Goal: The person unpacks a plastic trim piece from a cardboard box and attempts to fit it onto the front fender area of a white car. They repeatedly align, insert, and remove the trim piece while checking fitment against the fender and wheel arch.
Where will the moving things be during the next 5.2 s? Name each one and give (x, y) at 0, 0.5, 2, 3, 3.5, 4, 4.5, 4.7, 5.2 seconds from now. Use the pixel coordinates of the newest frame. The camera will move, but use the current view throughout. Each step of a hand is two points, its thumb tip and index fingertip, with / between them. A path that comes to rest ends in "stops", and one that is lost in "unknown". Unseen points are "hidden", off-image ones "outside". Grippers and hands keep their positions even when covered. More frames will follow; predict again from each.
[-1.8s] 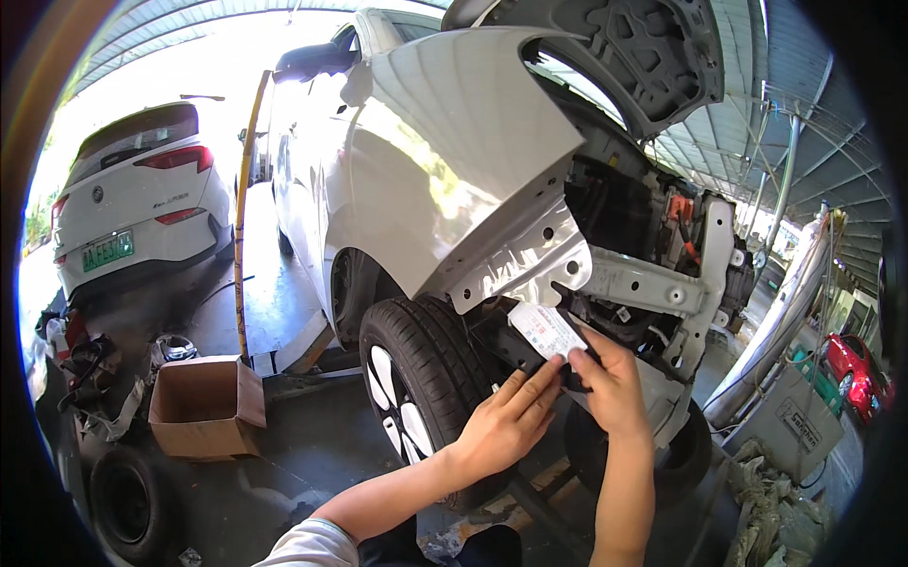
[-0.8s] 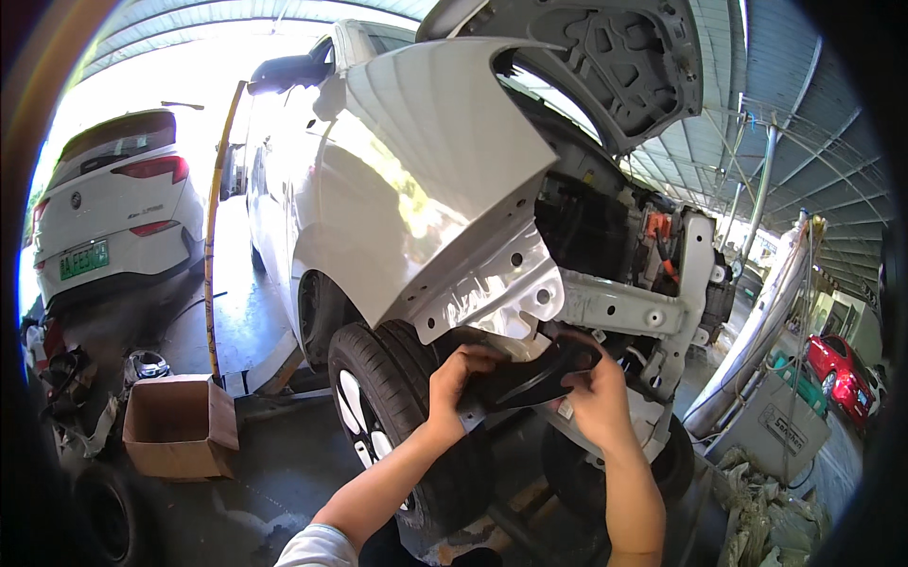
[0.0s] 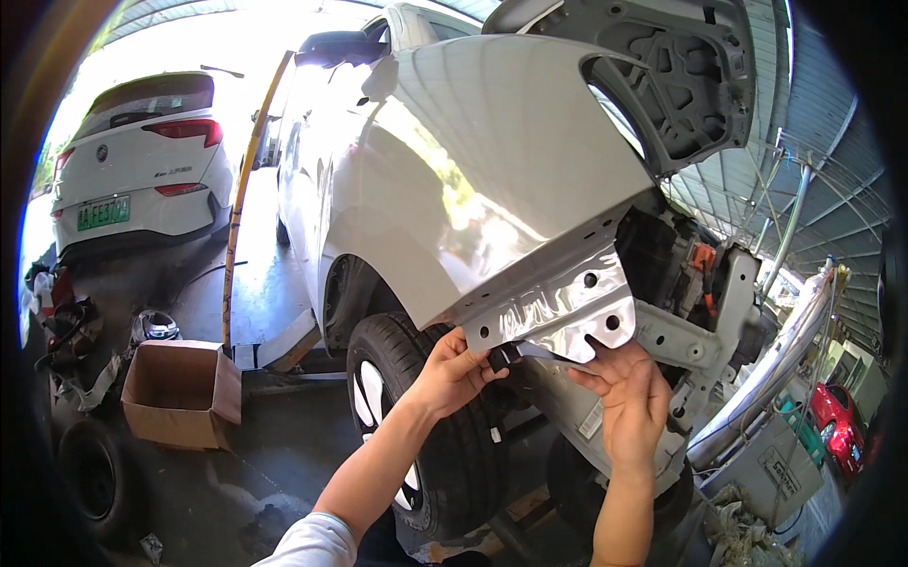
black metal bracket with holes: (514, 353) hidden hidden hidden hidden (480, 288) (477, 306) (476, 313) (474, 329)
left hand: (484, 346)/(496, 333) (452, 318)/(489, 299) (467, 334)/(480, 312) (471, 330)/(497, 323) (503, 321)/(512, 280) (478, 302)/(487, 282) (510, 308)/(526, 273) (514, 316)/(515, 277) (460, 393)/(460, 406)
right hand: (644, 359)/(615, 333) (636, 342)/(612, 327) (630, 348)/(616, 329) (626, 322)/(633, 339) (575, 330)/(588, 333) (488, 360)/(488, 329) (525, 363)/(517, 311) (511, 344)/(506, 311) (500, 370)/(507, 337)

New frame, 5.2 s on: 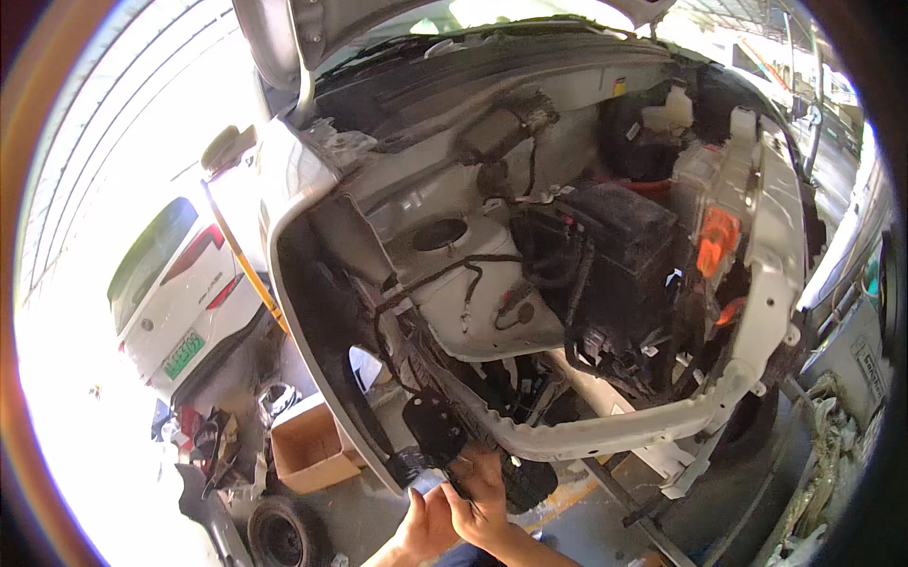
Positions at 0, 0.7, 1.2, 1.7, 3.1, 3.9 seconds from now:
black metal bracket with holes: (434, 432) (453, 457) hidden hidden (445, 468) (439, 467)
silver-grey metal bracket: hidden hidden (528, 541) (524, 544) (514, 471) (498, 486)
left hand: (428, 493)/(456, 469) (420, 464)/(443, 463) (380, 429)/(387, 421) (369, 436)/(374, 407) (415, 467)/(432, 459) (415, 461)/(429, 457)
right hand: (444, 482)/(443, 458) (460, 504)/(468, 479) outside (515, 548)/(526, 552) (562, 471)/(507, 462) (525, 489)/(512, 480)

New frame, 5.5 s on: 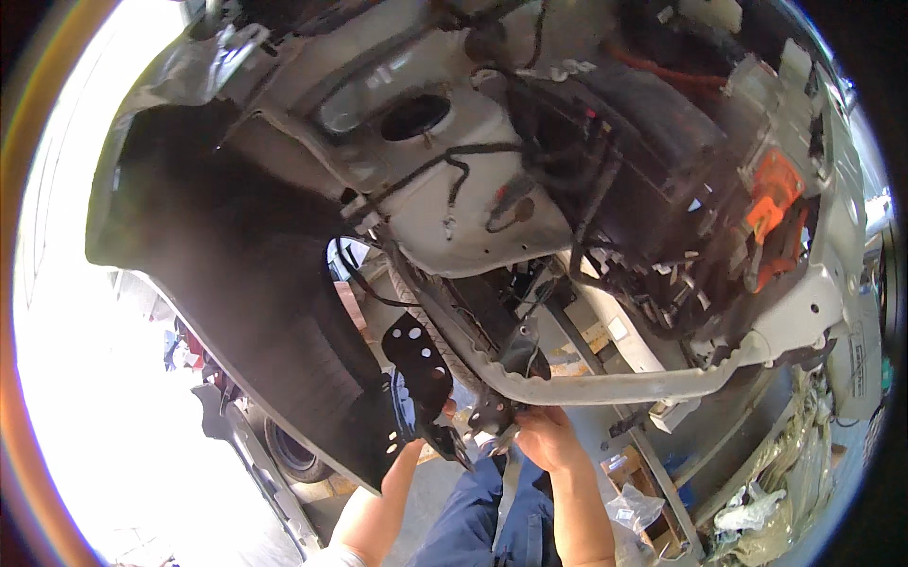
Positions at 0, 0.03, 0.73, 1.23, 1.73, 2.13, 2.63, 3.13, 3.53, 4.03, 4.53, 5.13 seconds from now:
black metal bracket with holes: (423, 383) (425, 384) (430, 379) (420, 377) (411, 375) (426, 378) (432, 379) (426, 380) (419, 377) (411, 377) (401, 371) (412, 367)
silver-grey metal bracket: (497, 408) (498, 407) (485, 407) (506, 415) (518, 412) (517, 409) (534, 453) (554, 430) (544, 435) (535, 438) (539, 415) (535, 410)
right hand: (522, 410)/(517, 365) (526, 403)/(513, 364) (515, 389)/(469, 401) (519, 434)/(517, 379) (522, 433)/(561, 375) (524, 426)/(557, 378) (535, 422)/(501, 409) (527, 383)/(466, 357) (548, 406)/(492, 404) (539, 439)/(535, 401) (549, 417)/(540, 405) (553, 418)/(530, 403)

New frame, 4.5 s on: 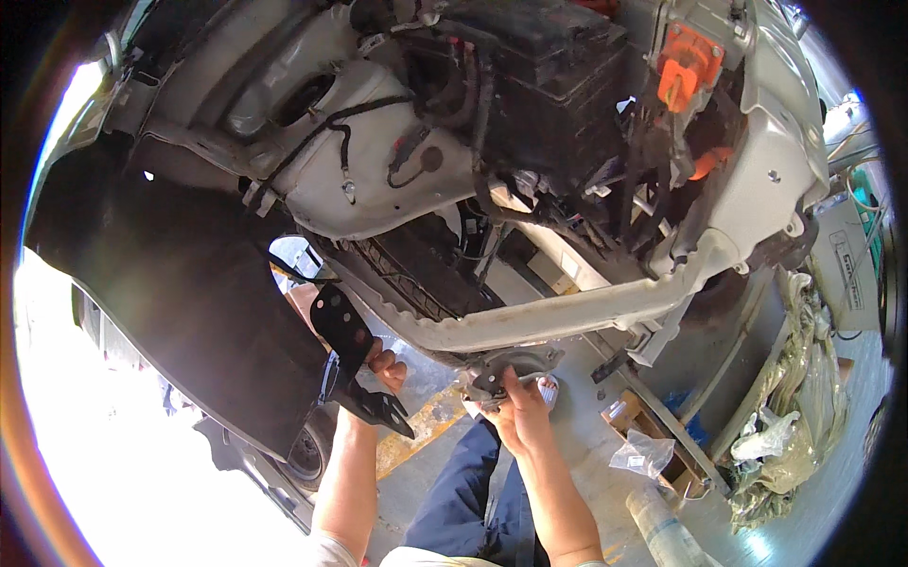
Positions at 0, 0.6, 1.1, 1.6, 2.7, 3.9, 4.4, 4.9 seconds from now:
black metal bracket with holes: (348, 350) (357, 343) (360, 339) (358, 343) (384, 343) (383, 352) (386, 353) (384, 338)
silver-grey metal bracket: (504, 371) (496, 366) (463, 393) (410, 371) (461, 375) (460, 378) (474, 374) (499, 371)
left hand: (340, 347)/(355, 337) (348, 347)/(360, 342) (350, 346)/(364, 353) (347, 349)/(372, 321) (353, 358)/(370, 343) (356, 353)/(374, 339) stops
right hand: (514, 371)/(504, 360) (516, 371)/(489, 359) (466, 342)/(429, 330) (411, 343)/(404, 328) (487, 385)/(492, 336) (498, 372)/(491, 334) (530, 330)/(499, 321) (543, 376)/(523, 335)

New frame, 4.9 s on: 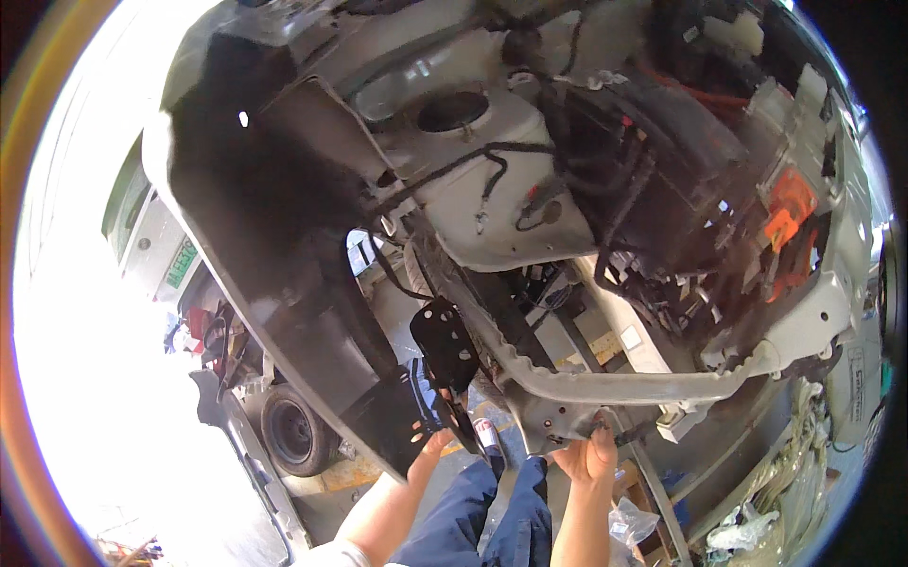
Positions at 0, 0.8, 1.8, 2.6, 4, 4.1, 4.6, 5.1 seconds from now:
black metal bracket with holes: (447, 361) hidden (470, 354) (498, 380) (496, 376) (487, 371) (470, 360) (485, 363)
silver-grey metal bracket: (556, 420) (511, 469) (501, 477) (509, 481) (496, 487) (496, 488) (496, 483) (542, 439)
left hand: (420, 368)/(441, 360) (449, 375)/(472, 355) (436, 387)/(450, 382) (432, 392)/(454, 371) (441, 393)/(460, 381) (440, 391)/(458, 380) (437, 391)/(455, 387) (439, 392)/(460, 375)
right hand: (595, 433)/(585, 392) (502, 482)/(520, 443) (485, 495)/(496, 443) (488, 499)/(498, 453) (481, 511)/(502, 431) (482, 511)/(501, 431) (480, 510)/(495, 434) (561, 437)/(563, 410)

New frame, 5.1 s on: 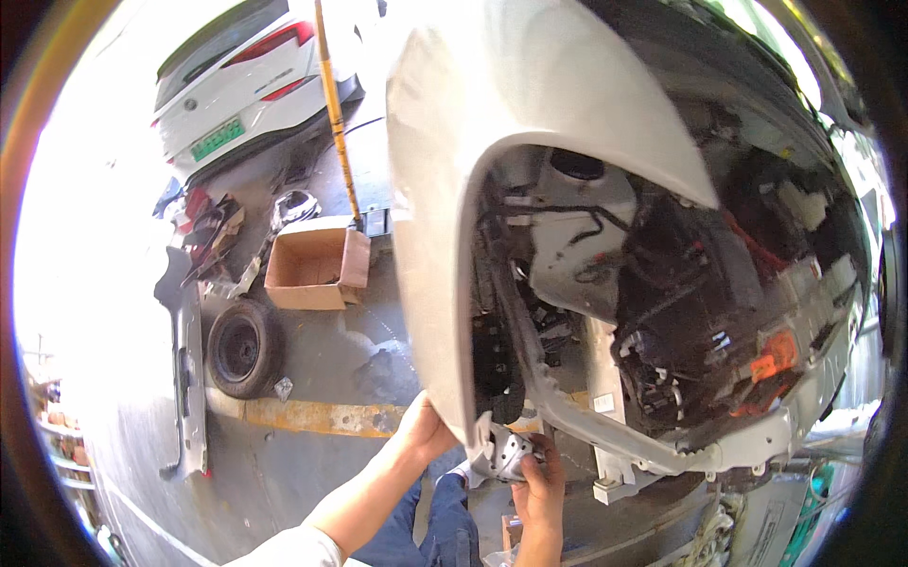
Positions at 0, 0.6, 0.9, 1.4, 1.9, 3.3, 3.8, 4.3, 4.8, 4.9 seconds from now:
silver-grey metal bracket: (508, 455) (532, 434) (526, 437) (523, 442) hidden (493, 465) (496, 473) (507, 467) (517, 462) (515, 464)
left hand: (441, 378)/(466, 372) (445, 380)/(474, 375) (443, 379)/(467, 375) (448, 380)/(473, 376) (483, 364)/(504, 357) (452, 353)/(499, 352) (459, 336)/(500, 327) (461, 357)/(491, 342) stops
right hand: (528, 459)/(533, 437) (556, 448)/(570, 418) (558, 457)/(572, 418) (540, 462)/(570, 422) (559, 468)/(564, 454) (520, 445)/(528, 446) (524, 450)/(531, 437) (527, 446)/(545, 433) (540, 457)/(551, 444) (541, 456)/(547, 443)

